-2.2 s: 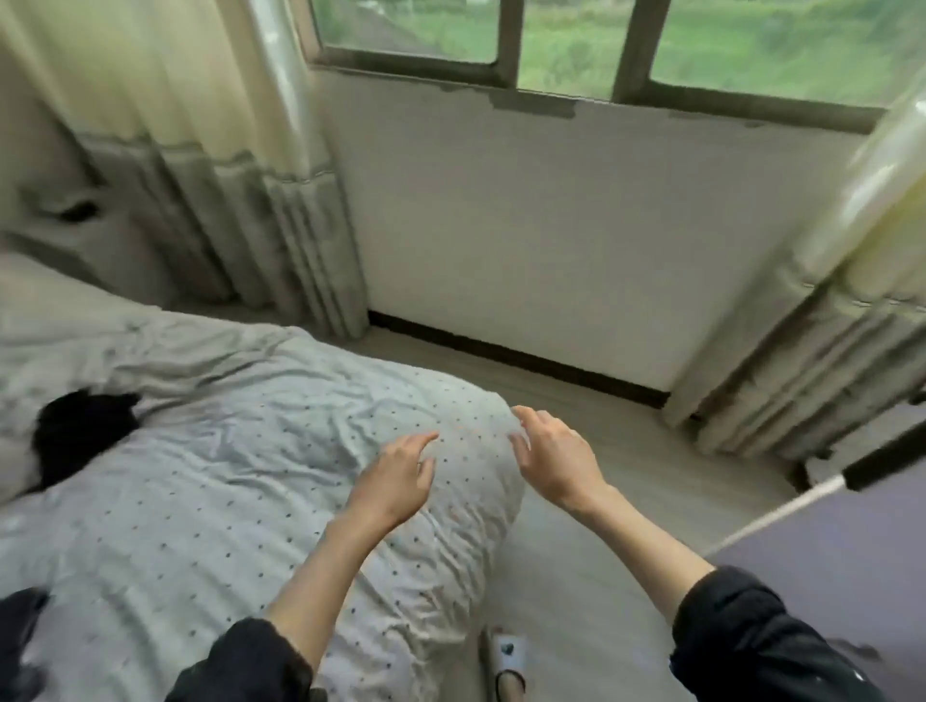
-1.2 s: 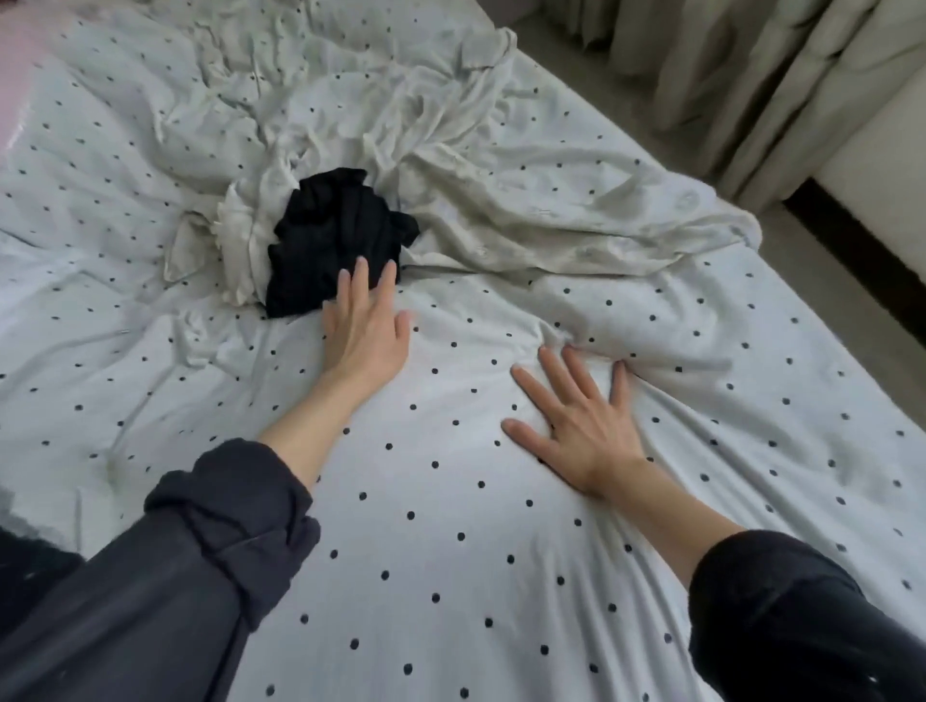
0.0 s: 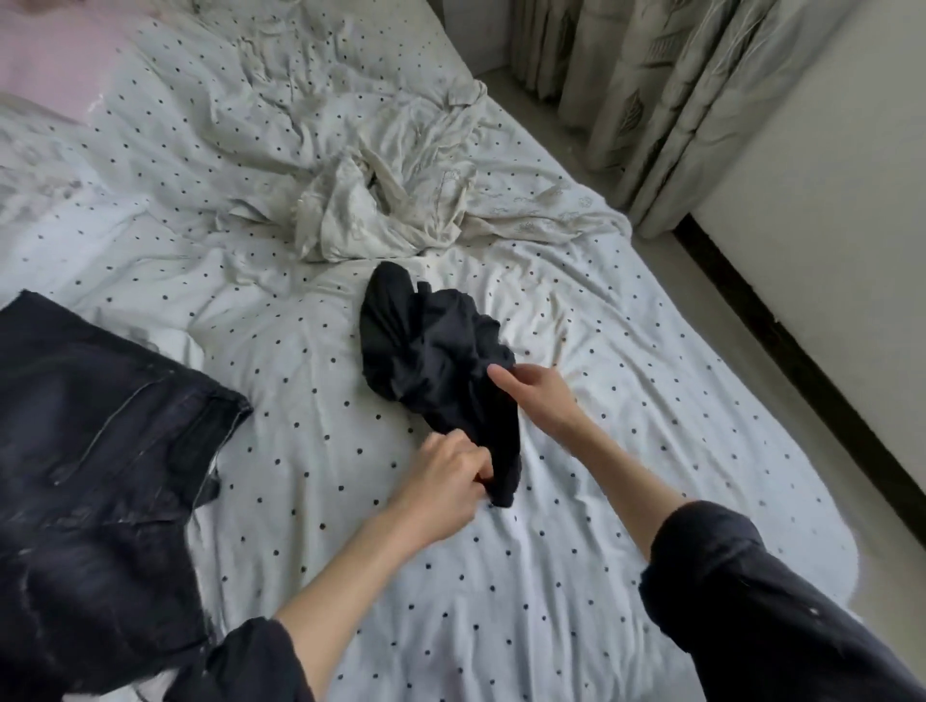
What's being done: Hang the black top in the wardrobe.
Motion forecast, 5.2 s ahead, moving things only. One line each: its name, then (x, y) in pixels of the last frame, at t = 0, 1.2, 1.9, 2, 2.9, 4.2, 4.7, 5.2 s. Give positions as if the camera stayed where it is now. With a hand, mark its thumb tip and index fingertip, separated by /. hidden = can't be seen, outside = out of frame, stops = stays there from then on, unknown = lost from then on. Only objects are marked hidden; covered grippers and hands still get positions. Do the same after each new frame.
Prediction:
black top: (440, 362) (457, 515) outside outside hidden hidden hidden hidden
left hand: (484, 475)/(488, 469) (565, 611)/(612, 566) outside outside unknown
right hand: (490, 371)/(505, 398) (583, 673)/(587, 633) outside outside unknown

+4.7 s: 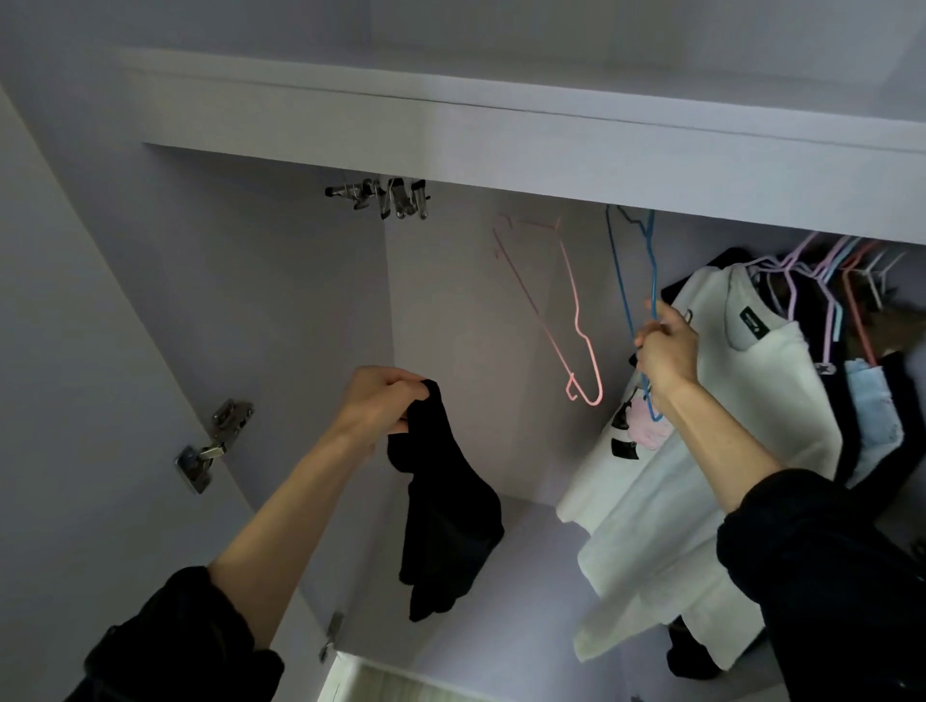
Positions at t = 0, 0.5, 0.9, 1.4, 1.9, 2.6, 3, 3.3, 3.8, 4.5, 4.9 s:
black top: (446, 507) (444, 565) (481, 617) (484, 633) (477, 655) (500, 617) (486, 597) (489, 585) (627, 593) (757, 663) (760, 577)
blue hanger: (639, 304) (698, 492) (677, 633) (706, 578) (593, 553) (566, 539) (548, 507) (516, 465) (645, 473) (842, 536) (797, 379)
left hand: (420, 391)/(428, 383) (442, 441)/(449, 434) (465, 488)/(468, 492) (479, 519)/(479, 520) (470, 521)/(472, 521) (453, 515)/(450, 516) (416, 467)/(424, 472) (394, 452)/(399, 453) (513, 461)/(515, 458) (634, 451)/(650, 433) (642, 344)/(761, 274)
right hand: (653, 340)/(641, 301) (699, 456)/(700, 490) (702, 565)/(683, 591) (761, 579)/(757, 626) (639, 543)/(642, 577) (552, 481)/(564, 528) (583, 525)/(583, 513) (635, 501)/(634, 499) (798, 529)/(796, 536) (804, 520)/(795, 536) (746, 406)/(740, 397)

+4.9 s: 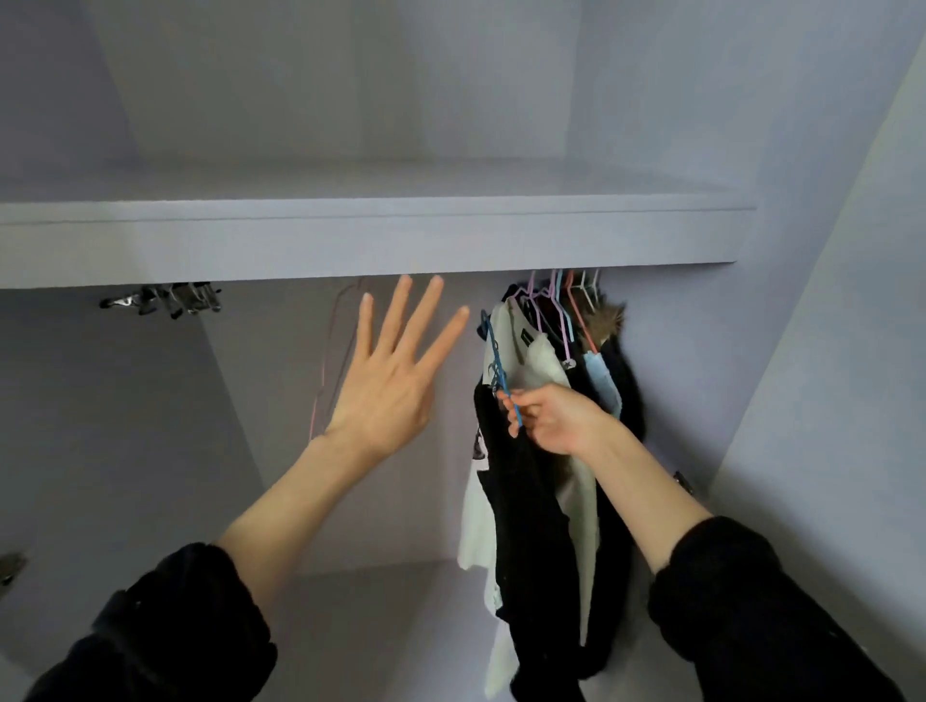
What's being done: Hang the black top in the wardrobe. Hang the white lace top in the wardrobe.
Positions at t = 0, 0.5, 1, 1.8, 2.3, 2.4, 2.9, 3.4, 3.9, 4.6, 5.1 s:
black top: (532, 543) (479, 354) (490, 358) hidden hidden hidden hidden hidden hidden hidden hidden
blue hanger: (501, 376) (512, 305) (523, 305) (553, 295) hidden hidden hidden hidden hidden hidden hidden
left hand: (403, 378)/(455, 305) (364, 330)/(406, 251) (362, 331)/(406, 250) (289, 607)/(297, 529) unknown
right hand: (509, 406)/(497, 400) (508, 301)/(503, 290) (528, 300)/(528, 292) (411, 499)/(411, 458) unknown

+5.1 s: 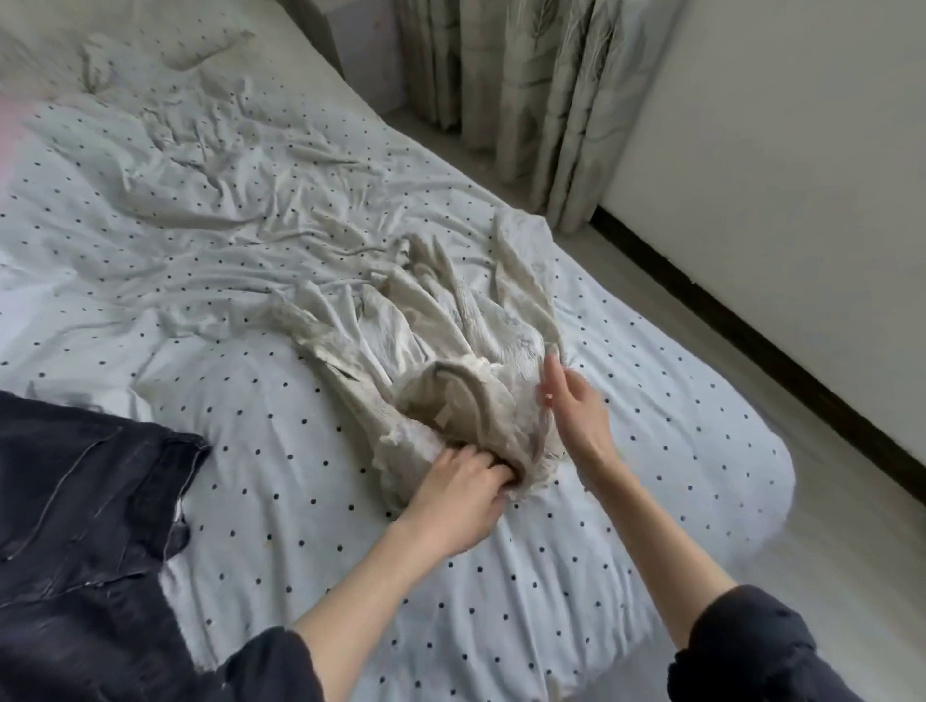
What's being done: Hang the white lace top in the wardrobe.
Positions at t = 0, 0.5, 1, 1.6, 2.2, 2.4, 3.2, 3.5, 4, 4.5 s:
white lace top: (441, 369) (446, 384) (556, 419) hidden hidden hidden hidden hidden hidden hidden
left hand: (515, 483)/(510, 475) (463, 458)/(489, 438) (643, 393)/(639, 393) unknown
right hand: (543, 354)/(533, 389) (549, 436)/(545, 442) (759, 488)/(756, 483) unknown

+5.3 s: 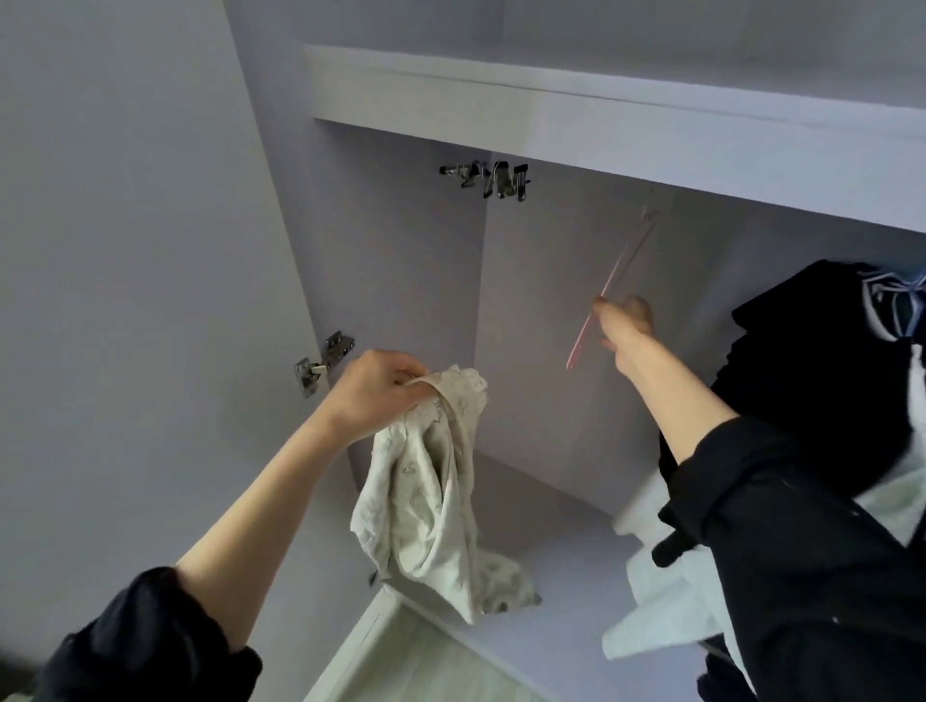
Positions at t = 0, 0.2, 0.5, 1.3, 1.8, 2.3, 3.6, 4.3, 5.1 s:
white lace top: (427, 492) (412, 477) (387, 479) (422, 514) (388, 521) (396, 530) (408, 534) (431, 515) (440, 505)
pink hanger: (608, 290) (574, 267) (536, 239) (505, 532) (512, 602) (480, 603) (506, 589) (472, 474) (453, 421)
left hand: (432, 386)/(433, 386) (422, 378)/(427, 379) (412, 371)/(415, 370) (435, 379)/(435, 384) (414, 392)/(411, 395) (452, 404)/(452, 408) (437, 386)/(456, 390) (384, 370)/(400, 369) (358, 355)/(371, 345)
right hand: (594, 301)/(601, 306) (579, 310)/(582, 299) (581, 301)/(593, 285) (673, 406)/(647, 432) (614, 442)/(630, 489) (538, 411)/(522, 466) (466, 441)/(465, 442) (517, 457)/(519, 454) (640, 430)/(622, 410)

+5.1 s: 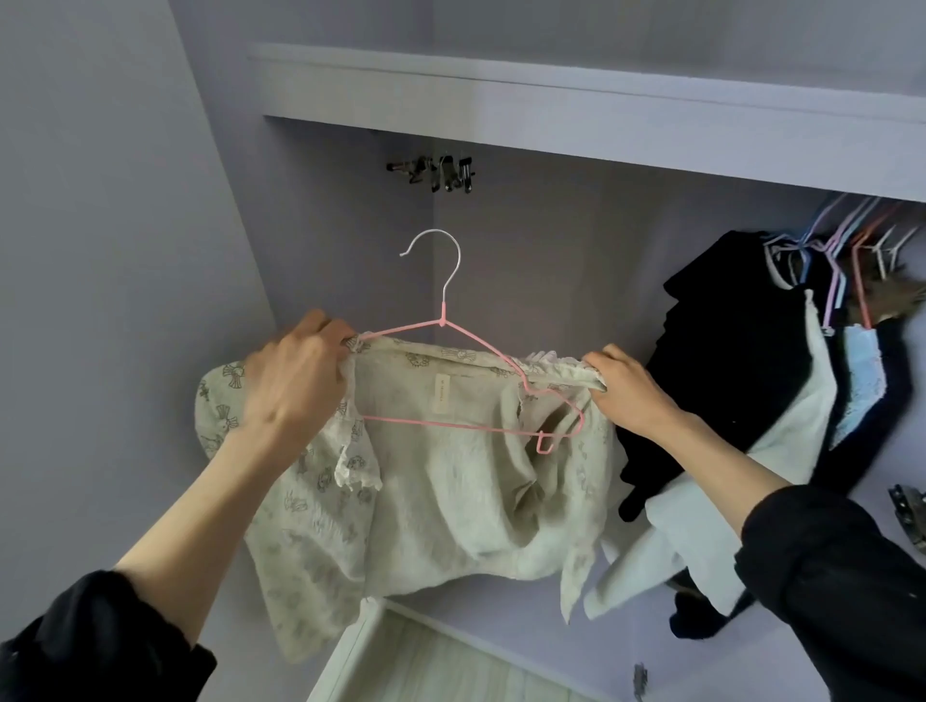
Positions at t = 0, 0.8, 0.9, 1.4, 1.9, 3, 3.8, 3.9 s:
white lace top: (427, 478) (433, 472) (433, 471) (437, 481) (422, 481) (473, 466) (495, 481) (508, 481)
pink hanger: (441, 376) (454, 361) (451, 363) (449, 398) (443, 363) (511, 342) (546, 395) (558, 400)
left hand: (334, 339)/(345, 330) (336, 339)/(345, 323) (337, 342)/(343, 329) (331, 375)/(350, 356) (337, 353)/(348, 342) (389, 333)/(399, 314) (432, 362)/(442, 356) (448, 369)/(457, 363)
right hand: (600, 387)/(582, 373) (577, 380)/(582, 377) (577, 389)/(581, 384) (593, 406)/(605, 408) (559, 378)/(573, 374) (609, 351)/(630, 380) (572, 363)/(572, 370) (582, 366)/(582, 376)

